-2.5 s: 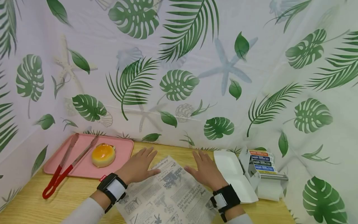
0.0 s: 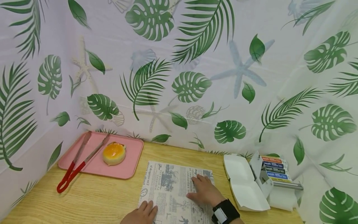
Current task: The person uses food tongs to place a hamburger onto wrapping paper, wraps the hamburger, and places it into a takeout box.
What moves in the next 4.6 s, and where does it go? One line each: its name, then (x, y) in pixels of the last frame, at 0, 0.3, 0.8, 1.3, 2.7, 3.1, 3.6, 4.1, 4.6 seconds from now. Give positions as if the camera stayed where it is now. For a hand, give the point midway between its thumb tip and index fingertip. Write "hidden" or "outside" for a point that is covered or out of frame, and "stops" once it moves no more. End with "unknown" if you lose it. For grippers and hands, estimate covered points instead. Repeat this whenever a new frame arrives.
newspaper-print wrapping paper: (176, 198) (176, 198) (176, 198) (176, 198) (182, 209) stops
pink plastic tray: (101, 156) (101, 156) (101, 156) (101, 156) (106, 157) (111, 160) (114, 162) stops
metal tongs with red handles: (79, 164) (79, 164) (79, 164) (79, 164) (79, 164) (79, 164) (79, 164) (100, 161) (95, 165)
left hand: (166, 213) (166, 213) (166, 213) (165, 210) (141, 176) (147, 179) (150, 182) (119, 164) (109, 163)
right hand: (194, 180) (194, 180) (194, 181) (195, 182) (205, 194) (205, 194) unknown

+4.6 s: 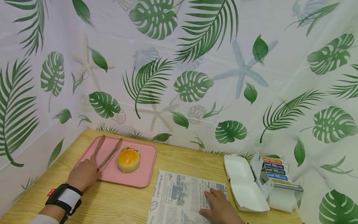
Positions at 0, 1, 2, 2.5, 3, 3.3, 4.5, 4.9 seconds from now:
metal tongs with red handles: (98, 163) (118, 175) (179, 197) (177, 183) (141, 186) (137, 184) (137, 177) (167, 180)
hamburger with glossy bun: (129, 160) (129, 160) (129, 160) (129, 160) (129, 160) (129, 160) (130, 156) (151, 155)
left hand: (110, 161) (140, 163) (181, 185) (132, 172) (116, 178) stops
right hand: (205, 194) (190, 187) (189, 172) (185, 167) (166, 175) (162, 174) (161, 171) (184, 173)

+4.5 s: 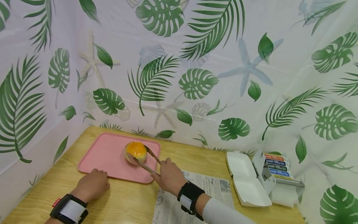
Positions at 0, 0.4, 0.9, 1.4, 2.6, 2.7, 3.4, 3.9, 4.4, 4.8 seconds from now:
metal tongs with red handles: (158, 171) (184, 174) (221, 211) outside (229, 219) (229, 211) (149, 157) (130, 155) (130, 156) (135, 156)
hamburger with glossy bun: (135, 152) (157, 152) (193, 186) (201, 205) (198, 209) stops
left hand: (119, 176) (119, 176) (120, 177) (119, 176) (117, 169) (117, 169) (114, 167) stops
right hand: (165, 167) (189, 169) (228, 207) outside (238, 215) (232, 204) (158, 156) (141, 153) (142, 153) (159, 145)

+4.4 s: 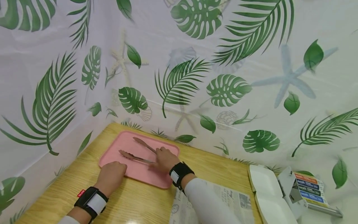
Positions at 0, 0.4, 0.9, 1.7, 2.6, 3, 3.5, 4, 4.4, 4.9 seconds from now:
newspaper-print wrapping paper: (229, 207) (229, 207) (229, 207) (229, 207) (196, 216) (193, 213) (191, 208) (190, 208) (191, 207) (189, 203)
hamburger with glossy bun: (217, 223) (217, 223) (217, 223) (217, 223) (217, 223) outside outside outside stops
left hand: (132, 167) (133, 168) (134, 169) (131, 171) outside outside (189, 214) (188, 213) stops
right hand: (161, 155) (180, 150) (242, 182) (241, 195) (231, 197) (233, 205) (236, 222) outside (233, 197) (218, 172)

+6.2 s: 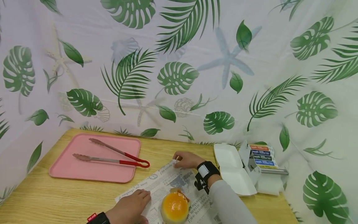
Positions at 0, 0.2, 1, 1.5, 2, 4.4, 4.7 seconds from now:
newspaper-print wrapping paper: (159, 195) (160, 195) (168, 200) stops
right hand: (180, 159) (181, 157) (180, 209) (179, 219) (180, 216) (183, 199) (185, 200)

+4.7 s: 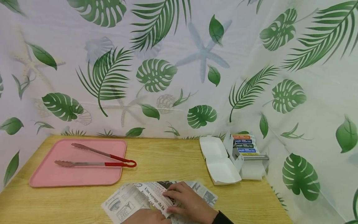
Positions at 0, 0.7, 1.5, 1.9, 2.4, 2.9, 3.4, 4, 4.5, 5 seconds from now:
newspaper-print wrapping paper: (155, 198) (170, 206) (164, 199) (162, 200) (159, 202) stops
left hand: outside (174, 195) (168, 180) (169, 179) (168, 179) (162, 183) (163, 180) (163, 181) (156, 184) (161, 194)
right hand: (172, 194) (177, 188) (176, 180) (174, 185) (172, 197) (171, 197) (170, 197) (167, 191) stops

